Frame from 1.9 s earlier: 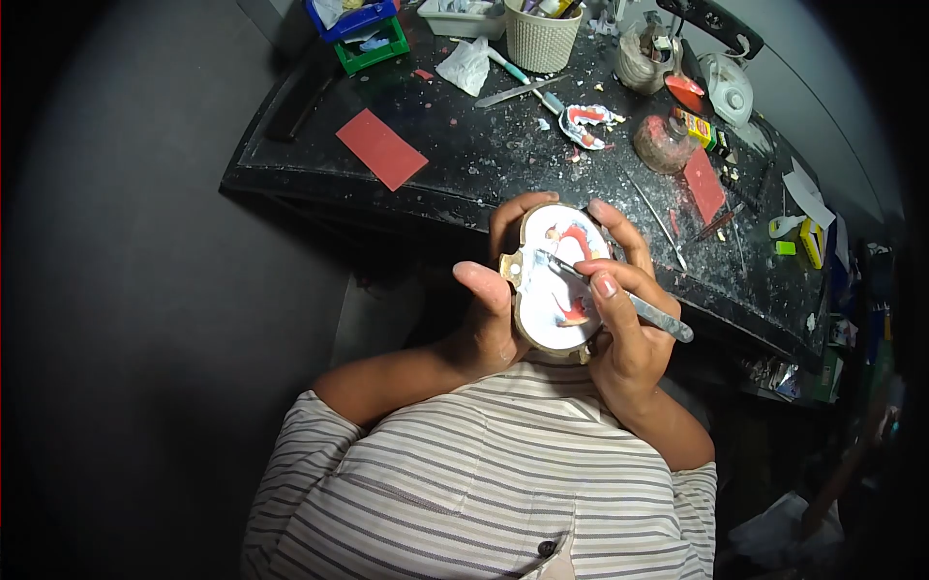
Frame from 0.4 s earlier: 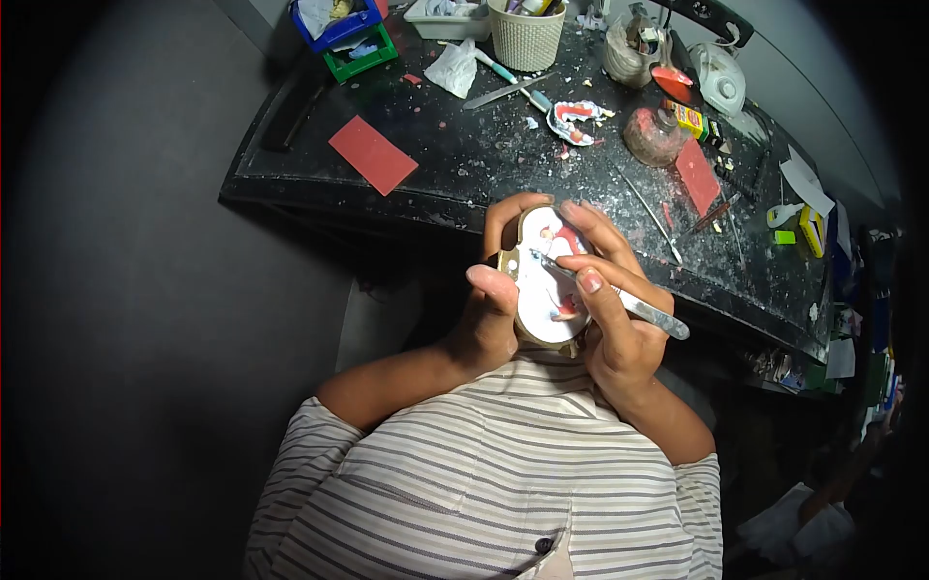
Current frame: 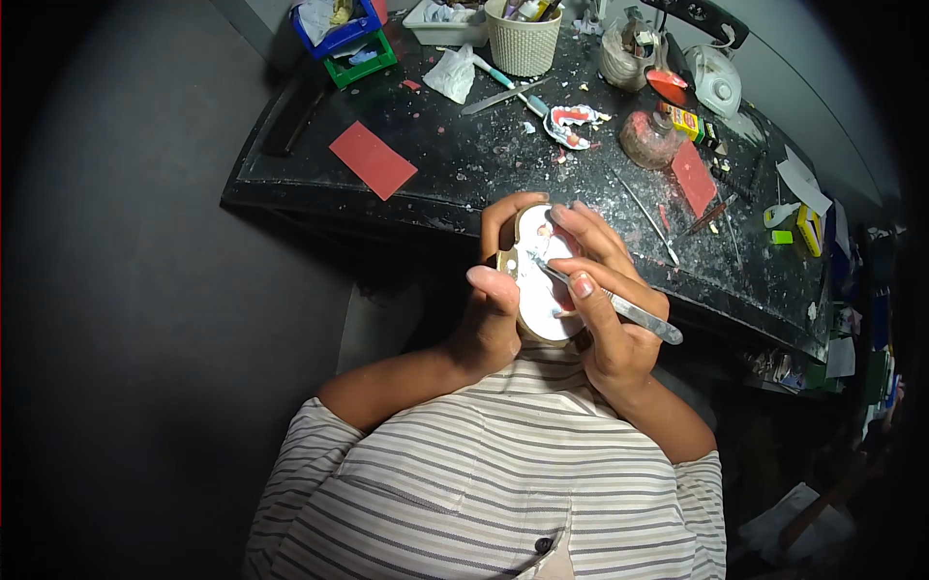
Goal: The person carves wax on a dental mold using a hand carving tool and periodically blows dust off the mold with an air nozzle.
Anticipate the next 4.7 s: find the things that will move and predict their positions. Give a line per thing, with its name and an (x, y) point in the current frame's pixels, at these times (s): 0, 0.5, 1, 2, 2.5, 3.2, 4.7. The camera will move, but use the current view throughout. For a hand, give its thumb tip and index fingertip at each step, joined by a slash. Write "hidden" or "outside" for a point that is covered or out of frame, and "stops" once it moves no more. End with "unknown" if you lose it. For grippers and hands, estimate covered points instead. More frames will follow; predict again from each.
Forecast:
brass dental flask with plaster and wax dentures: (546, 273) (558, 285) (559, 287) (554, 315) (550, 321) (522, 349) (527, 346)
flat metal carving knife: (613, 296) (614, 297) (616, 301) (678, 303) (657, 330) (643, 357) (649, 352)
left hand: (459, 285)/(533, 194) (436, 288)/(559, 205) (426, 273)/(557, 204) (387, 245)/(579, 229) (412, 230)/(582, 241) (449, 222)/(594, 300) (460, 225)/(598, 302)

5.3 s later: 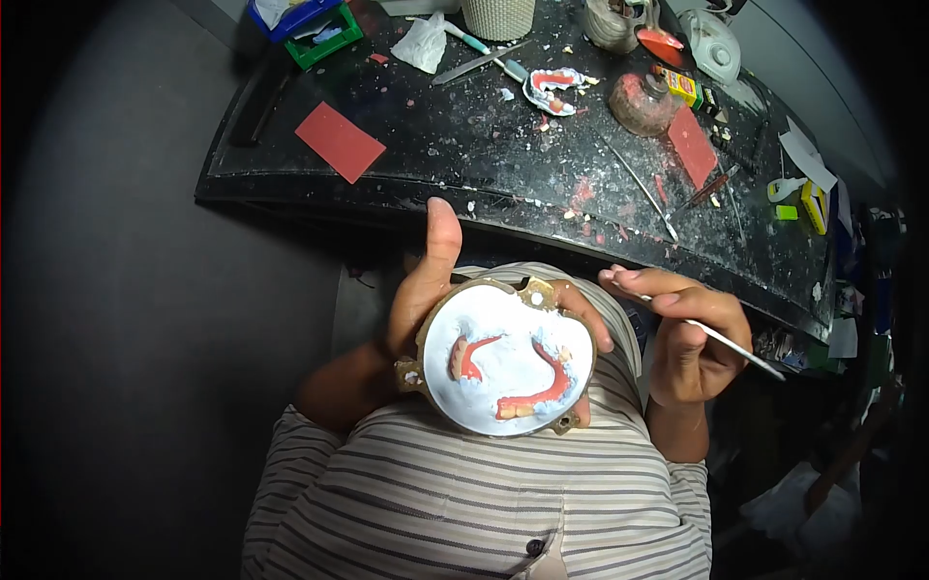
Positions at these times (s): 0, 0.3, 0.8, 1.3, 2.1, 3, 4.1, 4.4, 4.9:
brass dental flask with plaster and wax dentures: (505, 357) (505, 372) (504, 336) (499, 340) (513, 361) (501, 347) (486, 337) (479, 316) (534, 321)
flat metal carving knife: (700, 326) (735, 291) (656, 350) (643, 374) (648, 365) (634, 374) (743, 301) (741, 299) (728, 327)
left hand: (422, 197)/(597, 337) (337, 300)/(599, 284) (473, 216)/(599, 299) (468, 207)/(580, 300) (494, 235)/(590, 333) (481, 224)/(574, 311) (461, 205)/(562, 305) (441, 182)/(583, 324) (506, 387)/(574, 225)
right hand: (695, 334)/(657, 296) (731, 291)/(706, 254) (606, 370)/(603, 329) (580, 387)/(576, 359) (593, 392)/(581, 359) (583, 394)/(577, 360) (738, 297)/(708, 277) (729, 296)/(702, 271) (744, 336)/(660, 287)

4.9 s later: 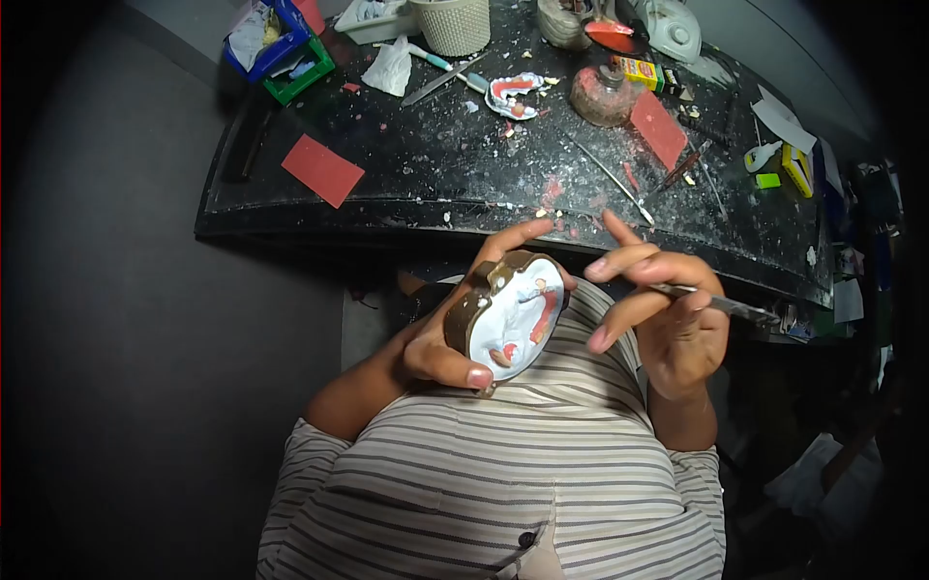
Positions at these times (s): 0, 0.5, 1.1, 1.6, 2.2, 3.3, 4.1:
brass dental flask with plaster and wax dentures: (508, 316) (505, 286) (474, 276) (473, 288) (488, 296) (485, 291) (464, 350)
flat metal carving knife: (704, 297) (719, 234) (727, 236) stops
metal air nozzle gun: hidden hidden (754, 308) (774, 403) (655, 387) (768, 361) (755, 298)
left hand: (483, 379)/(541, 222) (454, 334)/(519, 200) (393, 237)/(479, 187) (413, 258)/(469, 196) (454, 274)/(498, 212) (440, 260)/(495, 207) (410, 315)/(466, 264)
right hand: (714, 301)/(618, 265) (750, 249)/(710, 258) (741, 302)/(741, 298) (776, 407)/(764, 387) (622, 396)/(641, 381) (755, 359)/(756, 350) (748, 289)/(749, 299)

